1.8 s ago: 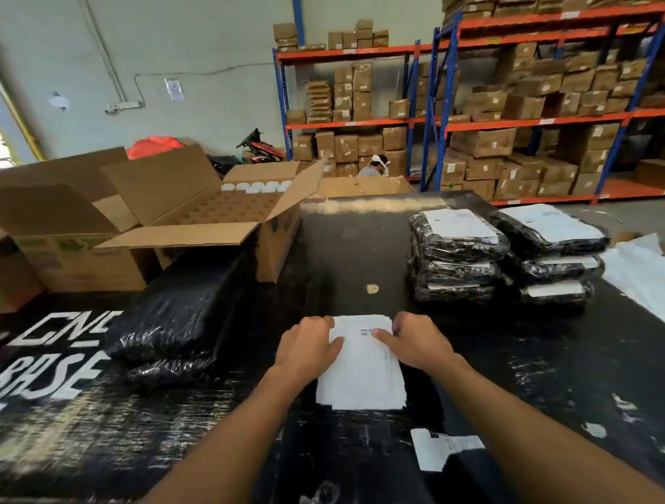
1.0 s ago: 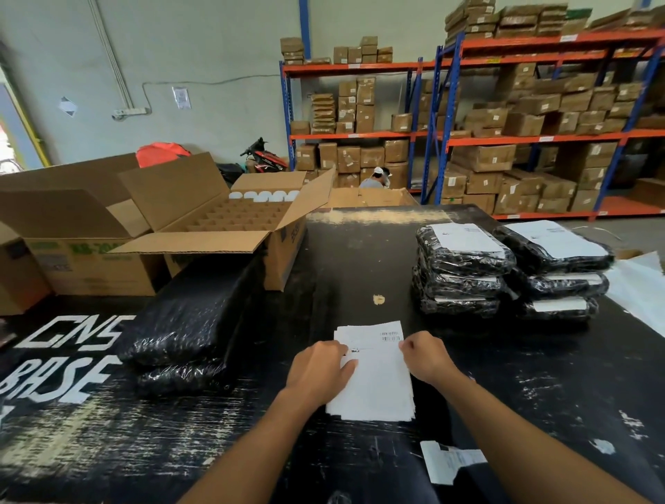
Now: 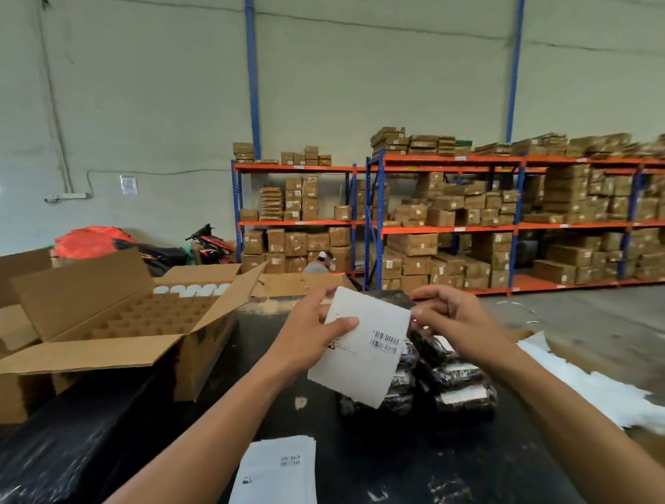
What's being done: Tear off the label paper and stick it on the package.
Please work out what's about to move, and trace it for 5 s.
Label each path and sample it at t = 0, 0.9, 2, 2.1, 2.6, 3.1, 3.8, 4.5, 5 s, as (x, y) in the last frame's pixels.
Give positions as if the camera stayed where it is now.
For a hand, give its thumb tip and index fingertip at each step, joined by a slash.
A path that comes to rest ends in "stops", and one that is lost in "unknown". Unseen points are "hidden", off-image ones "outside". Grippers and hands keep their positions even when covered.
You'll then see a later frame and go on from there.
white shipping label: (361, 345) (409, 350) (398, 379) (388, 376) (321, 339) (255, 371) (250, 379) (248, 357) (305, 316)
white label backing paper: hidden hidden hidden (385, 329) (382, 354) (386, 378) (321, 395) (274, 398) (300, 385)
left hand: (357, 315)/(350, 287) (386, 307)/(356, 264) (393, 310)/(378, 277) (380, 307)/(367, 276) (276, 328)/(245, 312) (206, 352)/(186, 341) (228, 334)/(211, 319) (245, 319)/(229, 307) (293, 285)/(278, 276)
right hand: (411, 311)/(406, 298) (421, 316)/(427, 300) (395, 311)/(402, 297) (396, 315)/(402, 300) (415, 359)/(424, 342) (418, 370)/(429, 353) (312, 361)/(304, 352) (294, 357)/(295, 358) (300, 302)/(306, 298)

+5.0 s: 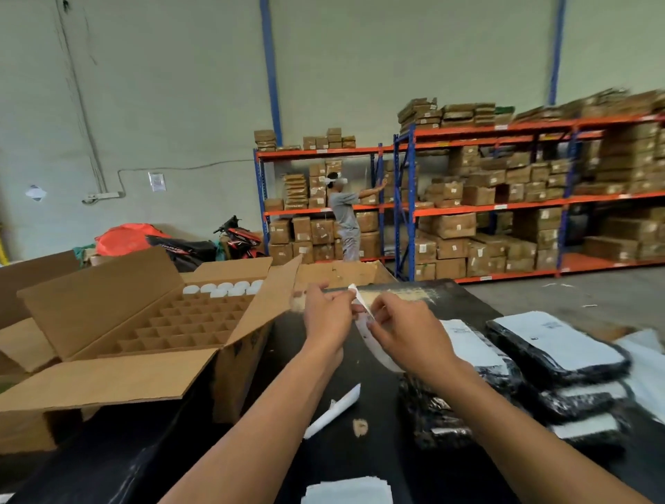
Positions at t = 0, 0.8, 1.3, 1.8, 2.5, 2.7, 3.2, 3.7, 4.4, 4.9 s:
white shipping label: (371, 333) (459, 311) (468, 317) (460, 325) (455, 332) (455, 334) (456, 344) (450, 350) (445, 350) (449, 344)
left hand: (351, 290)/(330, 278) (426, 309)/(420, 283) (436, 314)/(423, 285) (428, 324)/(409, 295) (428, 330)/(410, 304) (428, 335)/(410, 308) (435, 333)/(416, 297) (444, 336)/(422, 323) (433, 325)/(416, 320) (438, 340)/(422, 327)
right hand: (365, 314)/(370, 308) (481, 300)/(489, 295) (481, 312)/(484, 296) (473, 323)/(477, 309) (472, 331)/(470, 317) (470, 333)/(470, 319) (466, 329)/(460, 310) (453, 330)/(450, 323) (457, 328)/(438, 317) (461, 331)/(452, 325)

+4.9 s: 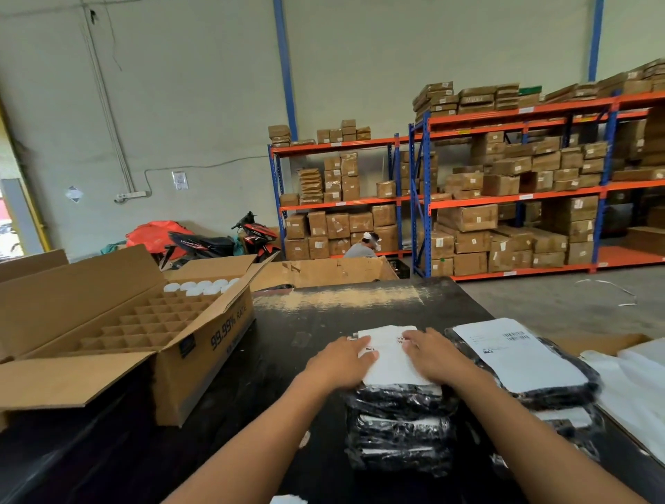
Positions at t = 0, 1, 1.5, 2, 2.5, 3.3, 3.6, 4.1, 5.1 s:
white shipping label: (391, 356) (392, 358) (397, 358) (409, 391) outside outside outside stops
black plastic-wrapped package: (395, 371) (394, 373) (398, 373) (411, 412) outside outside outside stops
white shipping label: (288, 500) (288, 500) (288, 500) (288, 500) (288, 500) (288, 500) (288, 500) (288, 500) outside
left hand: (375, 352)/(368, 336) (386, 379)/(369, 345) (383, 383)/(367, 345) (392, 434)/(370, 369) outside outside outside outside outside
right hand: (406, 341)/(403, 333) (414, 371)/(412, 347) (420, 374)/(425, 345) (438, 425)/(444, 376) outside outside outside outside outside

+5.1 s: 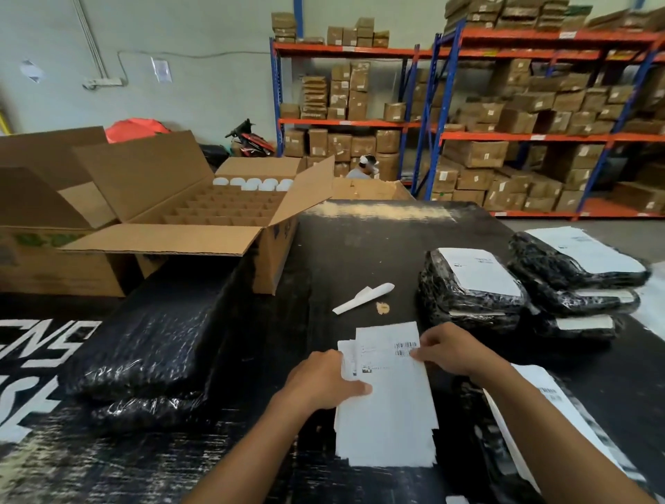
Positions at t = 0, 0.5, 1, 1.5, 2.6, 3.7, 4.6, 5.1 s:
white shipping label: (395, 379) (416, 301) (449, 288) (453, 285) (481, 312) (407, 268) (344, 279) (329, 283)
white label backing paper: hidden hidden hidden hidden hidden (470, 280) (484, 266) (415, 279)
left hand: (370, 385)/(354, 372) (413, 266)/(403, 223) (457, 254)/(458, 208) (464, 248)/(468, 205) (495, 247)/(490, 201) (388, 228)/(361, 202) (305, 250)/(277, 229) (285, 244)/(259, 223)
right hand: (409, 351)/(429, 362) (458, 292)/(462, 294) (529, 250)/(522, 229) (537, 255)/(532, 230) (498, 239)/(519, 218) (481, 258)/(508, 221) (535, 241)/(561, 225) (409, 236)/(421, 213)

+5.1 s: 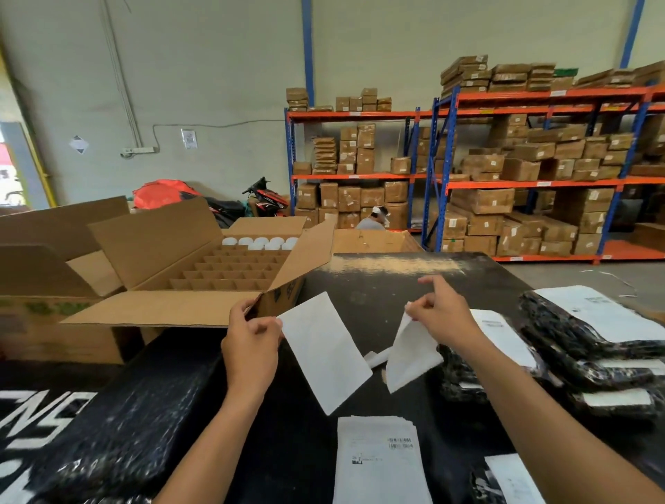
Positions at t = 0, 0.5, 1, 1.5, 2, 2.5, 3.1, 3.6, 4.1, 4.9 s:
white shipping label: (325, 351) (293, 367) (345, 320) (454, 322) (561, 322) (518, 308) (484, 321) (480, 329) (481, 338) (475, 339)
white label backing paper: (412, 351) (366, 375) (360, 378) stops
left hand: (275, 316)/(251, 294) (247, 326)/(223, 304) (329, 285)/(314, 265) (430, 284)/(408, 261) (531, 276)/(490, 259) (489, 300)/(488, 288) (457, 312)/(455, 302) (453, 325)/(448, 308) (460, 325)/(440, 293) (468, 325)/(449, 310)
right hand: (404, 303)/(416, 278) (373, 361)/(385, 350) (345, 315)/(357, 279) (453, 316)/(459, 277) (574, 312)/(567, 280) (544, 297)/(550, 269) (503, 312)/(511, 281) (501, 322)/(502, 289) (502, 326)/(502, 298) (482, 320)/(477, 310)

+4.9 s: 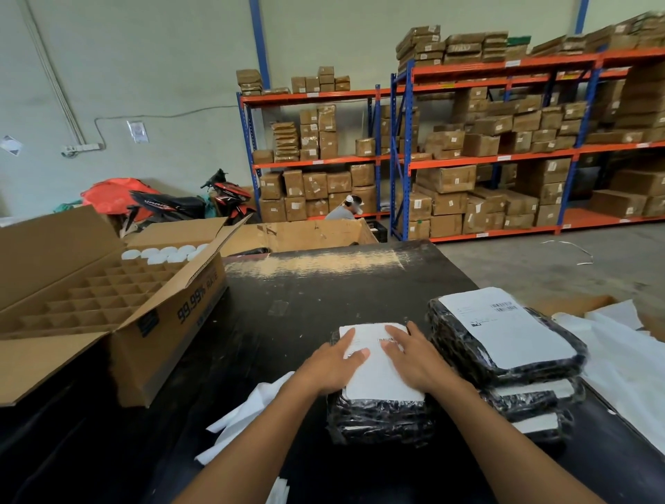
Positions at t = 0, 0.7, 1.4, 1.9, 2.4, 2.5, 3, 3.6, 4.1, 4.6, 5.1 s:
white shipping label: (378, 362) (377, 360) (381, 363) (380, 364) (379, 373) (378, 368) (417, 465) outside outside stops
black plastic-wrapped package: (379, 376) (379, 376) (379, 376) (381, 377) (381, 385) (378, 380) (412, 474) outside outside stops
left hand: (365, 348)/(353, 327) (365, 366)/(346, 337) (361, 387)/(348, 345) (357, 402)/(345, 347) (360, 415)/(337, 354) (359, 414)/(337, 353) outside/(356, 424) outside outside outside outside
right hand: (383, 339)/(385, 324) (384, 356)/(395, 332) (412, 372)/(405, 349) (398, 390)/(404, 353) (399, 394)/(414, 352) (399, 393)/(411, 348) (446, 491)/(454, 409) outside outside outside outside

